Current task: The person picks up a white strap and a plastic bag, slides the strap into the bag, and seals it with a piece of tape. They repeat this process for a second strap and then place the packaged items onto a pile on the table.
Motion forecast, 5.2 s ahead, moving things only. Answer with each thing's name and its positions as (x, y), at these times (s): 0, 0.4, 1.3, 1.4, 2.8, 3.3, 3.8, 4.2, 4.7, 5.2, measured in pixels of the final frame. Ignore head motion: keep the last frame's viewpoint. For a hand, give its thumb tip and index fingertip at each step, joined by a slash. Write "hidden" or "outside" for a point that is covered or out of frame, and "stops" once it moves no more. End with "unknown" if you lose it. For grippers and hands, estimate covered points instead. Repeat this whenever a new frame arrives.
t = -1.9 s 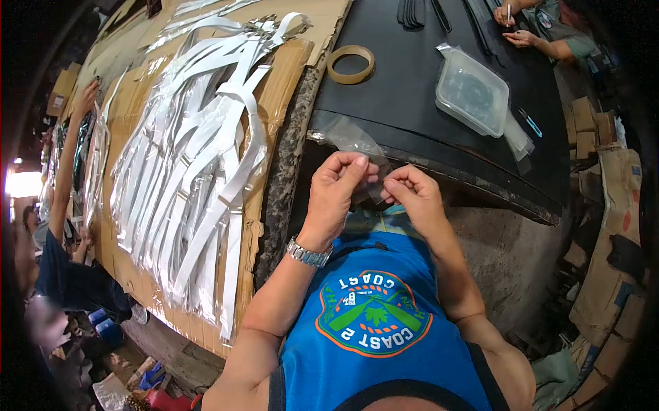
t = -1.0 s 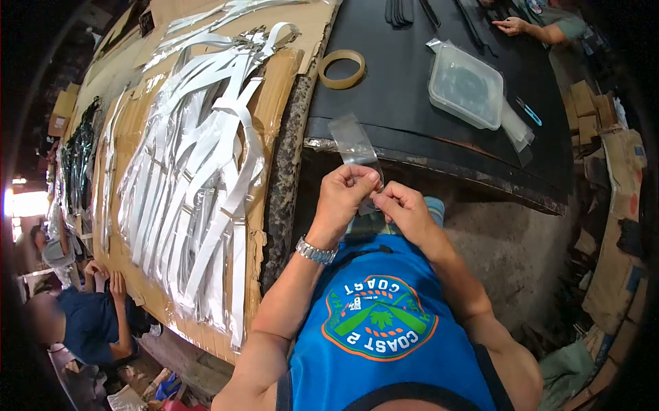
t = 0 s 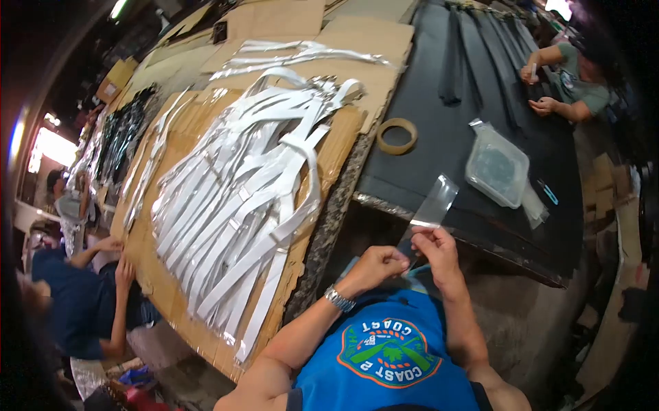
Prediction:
clear plastic sleeve bag: (427, 216) (429, 224) (423, 241) (425, 241) (456, 236) (435, 221) (443, 241) (444, 235) (407, 200) (422, 201)
left hand: (407, 264)/(406, 266) (406, 261)/(406, 263) (395, 259)/(394, 264) (395, 258)/(392, 265) (406, 270)/(406, 269) (402, 253)/(404, 247) (396, 273)/(400, 263) (398, 279)/(403, 273) (398, 254)/(397, 234) (316, 150)/(306, 165)
right hand: (416, 237)/(414, 231) (422, 233)/(418, 230) (470, 206)/(466, 207) (479, 204)/(475, 206) (491, 207)/(486, 212) (471, 189)/(468, 188) (494, 195)/(485, 195) (489, 184)/(480, 188) (413, 240)/(400, 243) (419, 241)/(418, 239)

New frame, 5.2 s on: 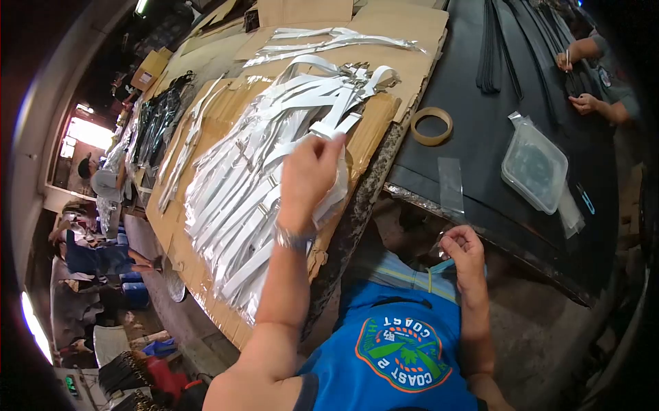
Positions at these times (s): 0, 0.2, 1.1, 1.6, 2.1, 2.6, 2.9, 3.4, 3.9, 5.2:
clear plastic sleeve bag: (452, 197) (451, 197) (461, 156) (454, 161) (450, 180) (446, 179) (444, 162) (413, 140) (371, 128) (360, 188)
white suspender strap with clips: (338, 175) (340, 176) (335, 224) (336, 223) (334, 222) (332, 221) (363, 221) (357, 216) (339, 236) (344, 228)
left hand: (340, 140)/(331, 155) (334, 128)/(324, 140) (413, 200)/(423, 213) (421, 213)/(427, 225) (421, 214)/(424, 226) (406, 224)/(406, 207) (381, 240)/(373, 195) (369, 251)/(349, 213) (322, 245)/(334, 233) (336, 234)/(340, 222)
right hand: (445, 240)/(445, 237) (445, 235)/(441, 235) (468, 158)/(456, 155) (459, 167)/(447, 164) (429, 202)/(429, 183) (416, 205)/(420, 176) (420, 193)/(427, 166) (392, 170)/(401, 142) (348, 171)/(351, 146) (364, 191)/(351, 200)

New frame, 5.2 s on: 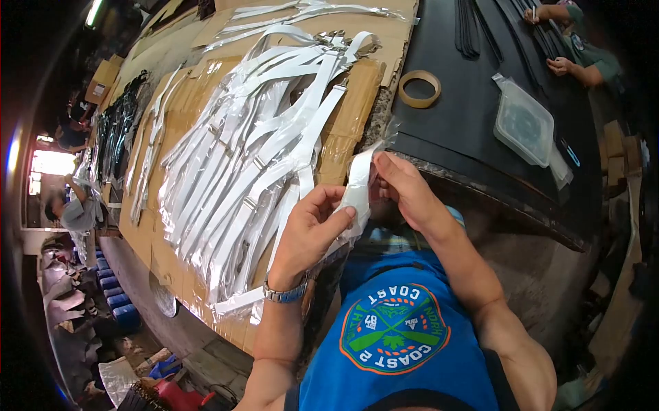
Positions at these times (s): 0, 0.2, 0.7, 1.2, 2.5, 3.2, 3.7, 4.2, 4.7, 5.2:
clear plastic sleeve bag: (373, 154) (375, 146) (357, 159) (360, 153) (368, 148) (383, 142) (391, 127) (373, 133) (381, 138) (382, 141)
white suspender strap with clips: (354, 201) (364, 207) (352, 195) (354, 191) (354, 186) (364, 180) (361, 173) (360, 173) (367, 183) (369, 179)
left hand: (354, 209)/(353, 195) (361, 217)/(360, 208) (350, 204)/(345, 189) (352, 200)/(345, 181) (348, 205)/(345, 194) (363, 192)/(362, 194) (353, 185)/(353, 191) (354, 181)/(356, 184) (364, 190)/(364, 189) (363, 193)/(362, 192)
right hand: (380, 156)/(362, 169) (389, 118)/(370, 122) (427, 64)/(427, 54) (367, 172)/(363, 176) (364, 190)/(355, 189) (369, 196)/(368, 187) (559, 187)/(557, 183) (470, 188)/(465, 181) (374, 173)/(366, 172) (368, 182)/(358, 181)

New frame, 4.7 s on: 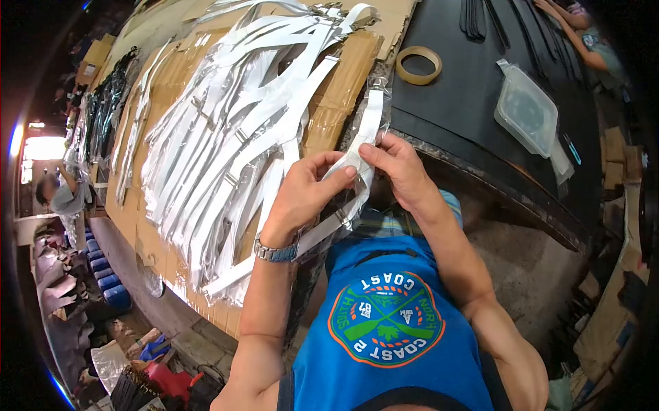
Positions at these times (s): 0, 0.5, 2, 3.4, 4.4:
clear plastic sleeve bag: (374, 111) (375, 114) (368, 110) (369, 101) (341, 95)
white suspender strap with clips: (356, 159) (358, 155) (352, 148) (348, 155) (332, 146)
left hand: (352, 166)/(353, 166) (351, 169)/(350, 169) (338, 153)/(345, 150) (342, 164)/(344, 168) (328, 153)/(331, 153)
right hand: (364, 148)/(356, 147) (358, 158)/(346, 157) (359, 160)/(355, 171) (385, 85)/(371, 90) (349, 153)/(344, 150)

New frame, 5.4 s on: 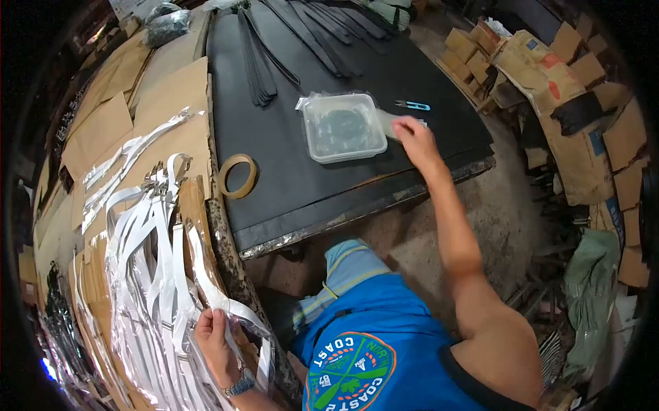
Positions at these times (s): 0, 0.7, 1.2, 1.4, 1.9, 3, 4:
clear plastic sleeve bag: (197, 252) (199, 251) (198, 256) (198, 257) (192, 267) (193, 273) (192, 273)
right hand: (396, 125)/(393, 122) (388, 144)/(385, 140) (385, 128)/(384, 130) (384, 128)/(384, 129) (383, 129)/(382, 123) (234, 306)/(233, 303) (228, 310)/(221, 293)

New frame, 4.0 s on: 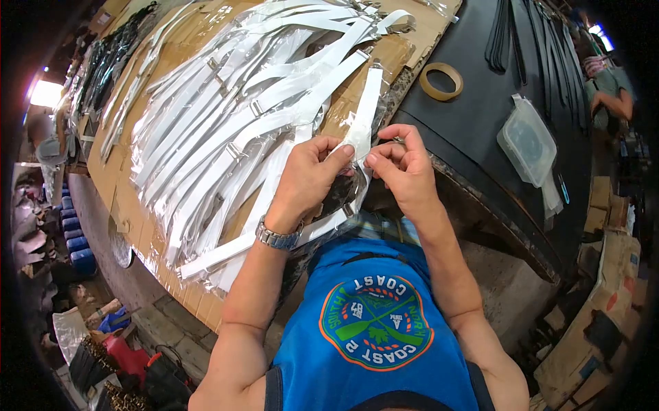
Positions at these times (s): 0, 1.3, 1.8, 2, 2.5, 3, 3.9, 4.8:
clear plastic sleeve bag: (371, 96) (361, 91) (386, 103) (375, 124) (389, 122) (472, 231) (477, 155) (471, 144)
white suspender strap with clips: (356, 144) (350, 138) (367, 150) (361, 151) (354, 145) (388, 199) (460, 200) (459, 188)
left hand: (351, 148)/(352, 153) (346, 145)/(349, 149) (355, 151)/(357, 159) (344, 150)/(347, 156) (300, 236)/(292, 201) (378, 239)/(369, 162) (464, 213)/(459, 195) (451, 199)/(448, 191)
right hand: (370, 158)/(379, 139) (352, 181)/(355, 152) (386, 149)/(376, 124) (379, 139)/(367, 131) (400, 119)/(390, 117) (422, 205)/(419, 192) (480, 212)/(470, 205) (463, 194)/(465, 174)

